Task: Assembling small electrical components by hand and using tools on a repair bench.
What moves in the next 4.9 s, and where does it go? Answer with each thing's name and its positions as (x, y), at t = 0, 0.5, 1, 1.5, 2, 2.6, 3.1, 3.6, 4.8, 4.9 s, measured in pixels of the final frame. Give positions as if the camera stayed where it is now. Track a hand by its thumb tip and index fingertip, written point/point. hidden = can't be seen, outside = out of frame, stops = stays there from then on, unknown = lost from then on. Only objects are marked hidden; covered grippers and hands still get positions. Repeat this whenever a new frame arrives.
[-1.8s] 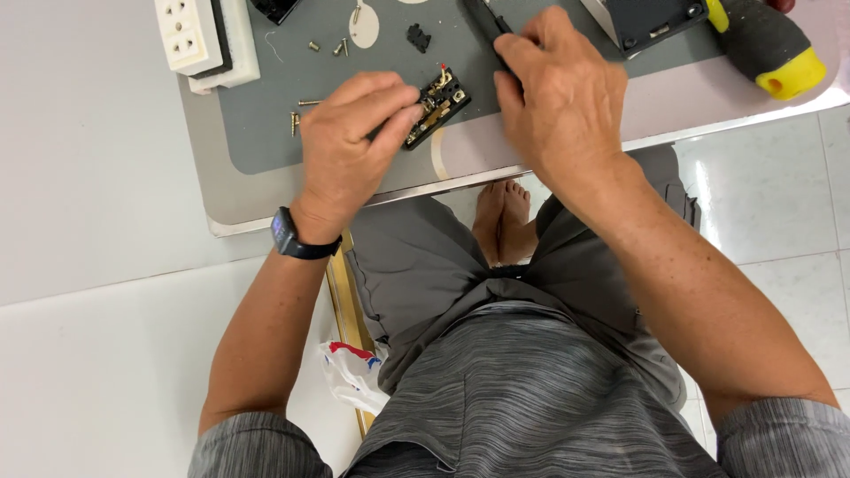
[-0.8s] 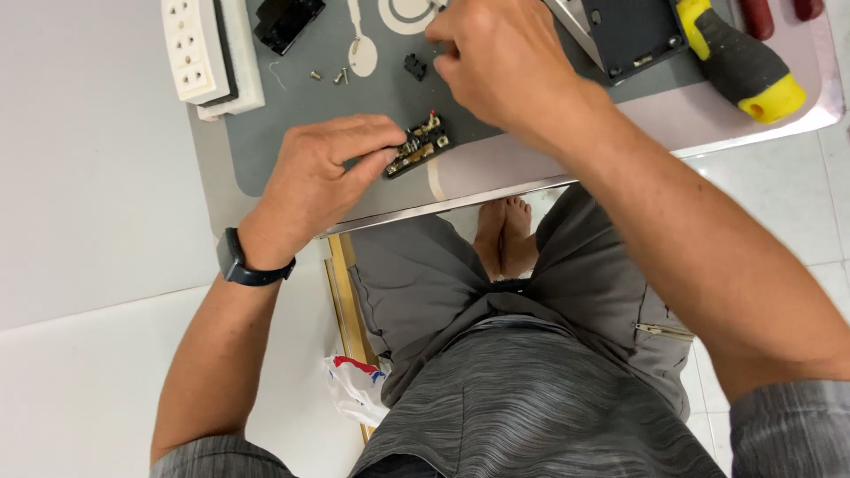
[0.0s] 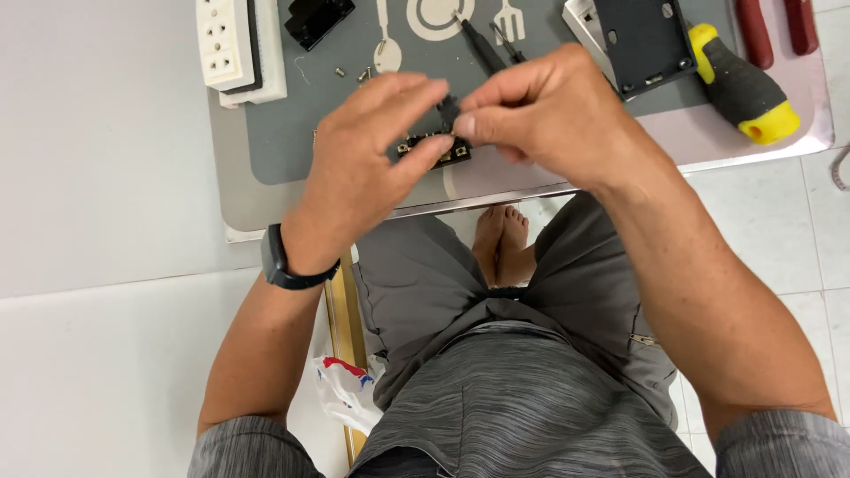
small black plastic piece: (449, 110) (455, 120) (490, 41) (501, 79) (465, 141) (443, 151) (441, 147) (437, 148) stops
left hand: (443, 135)/(443, 88) (455, 135)/(458, 101) (466, 69)/(475, 44) (466, 115)/(465, 96) (406, 142)/(416, 142) (395, 143)/(408, 144) (393, 145)/(406, 144) (393, 144)/(408, 144) stops
right hand: (453, 120)/(458, 117) (457, 131)/(463, 136) (483, 53)/(492, 54) (489, 97)/(497, 80) (456, 145)/(462, 124) (438, 156)/(434, 135) (436, 157)/(433, 128) (439, 157)/(433, 135) (433, 156)/(426, 130) (433, 156)/(425, 130)

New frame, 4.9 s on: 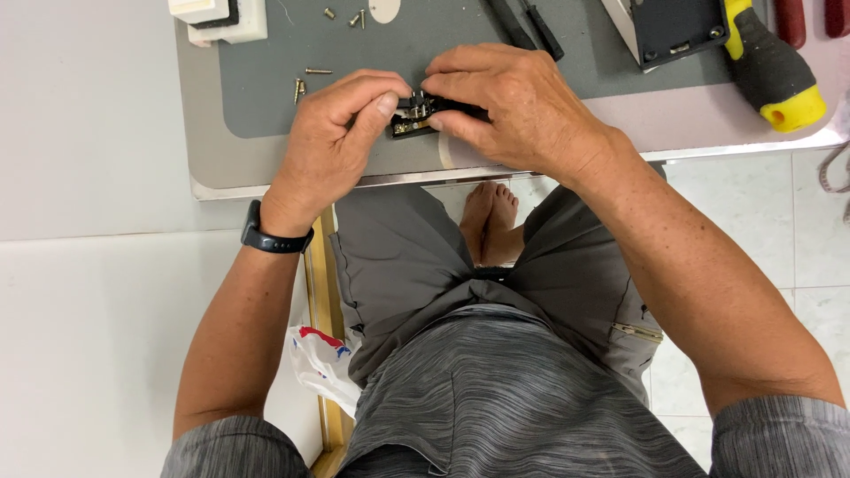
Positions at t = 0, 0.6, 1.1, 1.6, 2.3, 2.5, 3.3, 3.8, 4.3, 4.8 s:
black switch base with brass contacts: (420, 114) (413, 119) (419, 114) (409, 115) (401, 114) (405, 112) (424, 113) (441, 110) (434, 112) (427, 112)
small black plastic piece: (433, 104) (432, 105) (432, 105) (431, 104) (483, 87) (521, 107) (557, 76) (551, 79) (539, 105) (556, 110)
left hand: (391, 95)/(411, 95) (390, 100)/(409, 99) (400, 109)/(410, 99) (398, 110)/(407, 102) (395, 108)/(404, 95) (391, 106)/(404, 92) (399, 108)/(410, 99) stops
right hand: (432, 115)/(424, 84) (425, 126)/(423, 96) (424, 121)/(423, 97) (424, 121)/(423, 94) (474, 115)/(470, 59) (521, 139)/(510, 73) (543, 106)/(543, 58) (537, 106)/(546, 57) (524, 132)/(532, 79) (543, 145)/(553, 85)

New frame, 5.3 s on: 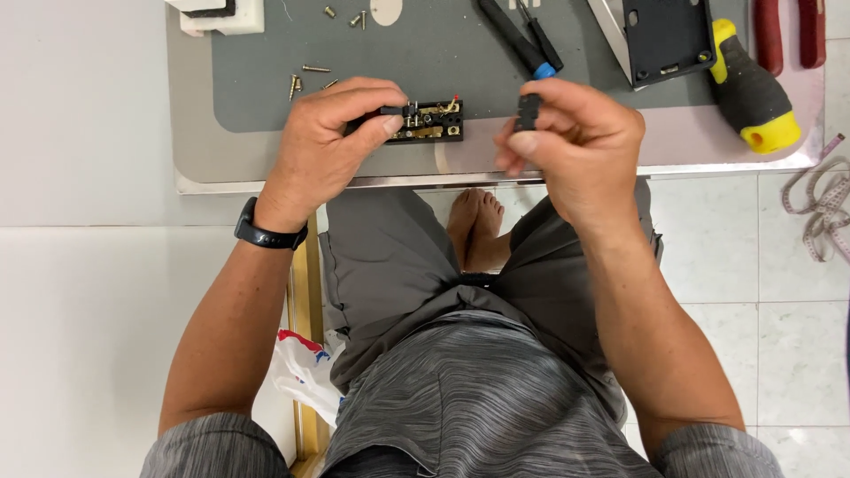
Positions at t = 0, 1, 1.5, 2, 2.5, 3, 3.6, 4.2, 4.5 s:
black switch base with brass contacts: (425, 122) (408, 120) (404, 123) (409, 122) (409, 123) (419, 123) stops
small black plastic piece: (527, 113) (424, 113) (423, 118) (423, 118) (424, 117) (429, 118) stops
right hand: (510, 138)/(522, 91) (423, 132)/(417, 91) (423, 136)/(421, 102) (425, 129)/(420, 109) (431, 125)/(423, 109) (423, 141)/(421, 98) (427, 132)/(422, 99) (430, 142)/(422, 104) (432, 138)/(422, 100)

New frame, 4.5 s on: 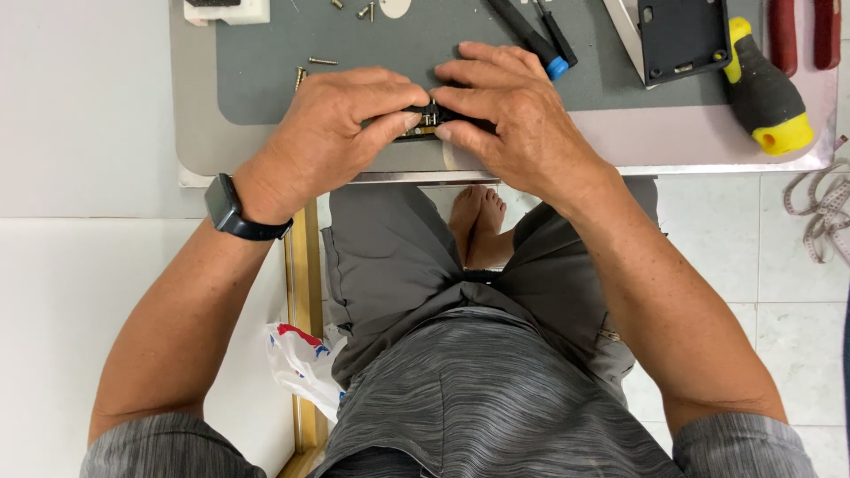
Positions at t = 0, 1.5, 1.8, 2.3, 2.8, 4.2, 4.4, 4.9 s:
left hand: (413, 112)/(423, 108) (419, 112)/(437, 103) (421, 114)/(433, 98) (416, 111)/(432, 98) (412, 110)/(427, 112) (420, 122)/(432, 101) (423, 121)/(433, 107) (399, 144)/(406, 89)
right hand: (441, 132)/(431, 93) (441, 128)/(439, 92) (445, 129)/(445, 98) (459, 115)/(451, 91) (437, 105)/(433, 109) stops

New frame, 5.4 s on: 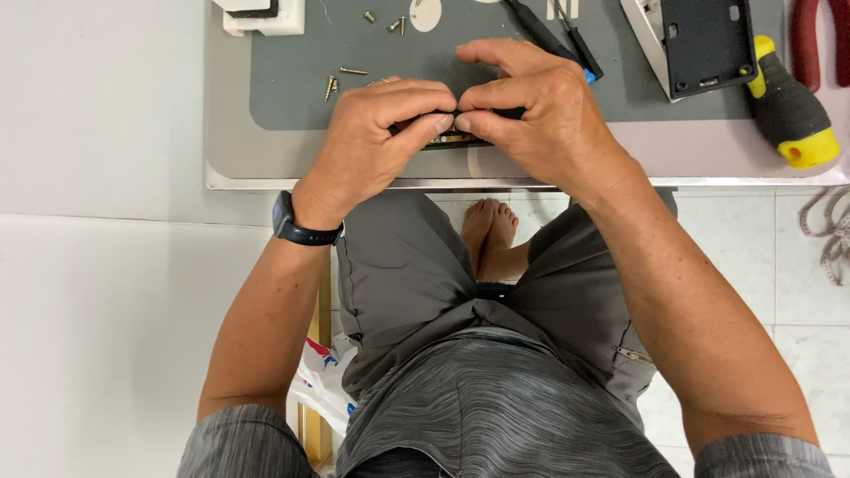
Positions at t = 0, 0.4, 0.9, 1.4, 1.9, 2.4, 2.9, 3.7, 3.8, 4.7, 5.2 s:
left hand: (449, 113)/(449, 124) (448, 111)/(447, 116) (445, 114)/(452, 115) (445, 115)/(452, 116) (445, 118)/(464, 111) (444, 120)/(465, 110) (448, 120)/(455, 114) (448, 121)/(460, 112) (448, 120)/(456, 116) stops
right hand: (462, 112)/(461, 122) (565, 70)/(568, 50) (491, 107)/(489, 114) (471, 103)/(465, 122) (502, 120)/(483, 95) (480, 122)/(464, 113) (477, 101)/(490, 116) (486, 117)/(475, 109) (499, 115)/(484, 112) (488, 121)/(476, 119) (497, 102)/(492, 119)

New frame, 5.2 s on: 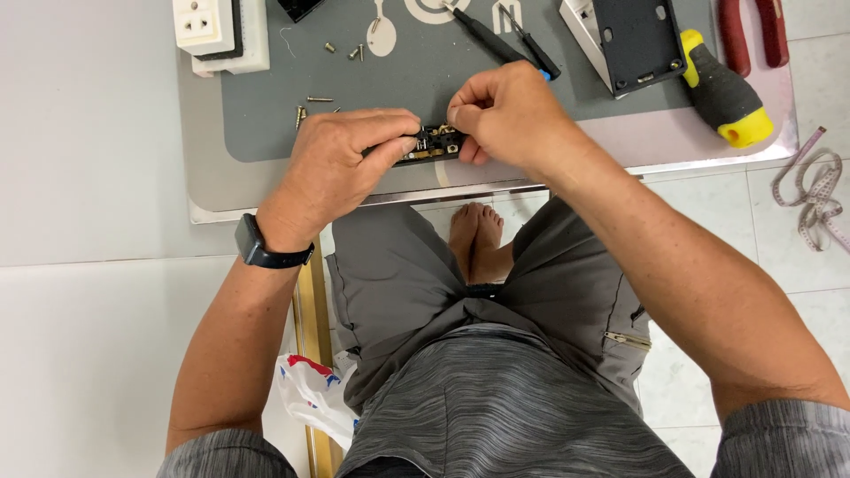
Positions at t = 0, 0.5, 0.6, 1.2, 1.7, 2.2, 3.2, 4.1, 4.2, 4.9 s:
right hand: (455, 114)/(451, 130) (454, 123)/(455, 127) (456, 119)/(474, 128) (446, 125)/(454, 131) (439, 120)/(447, 115) (457, 117)/(456, 136) (456, 112)/(455, 131) (459, 104)/(471, 143) (460, 120)/(454, 130) (448, 133)/(438, 127)

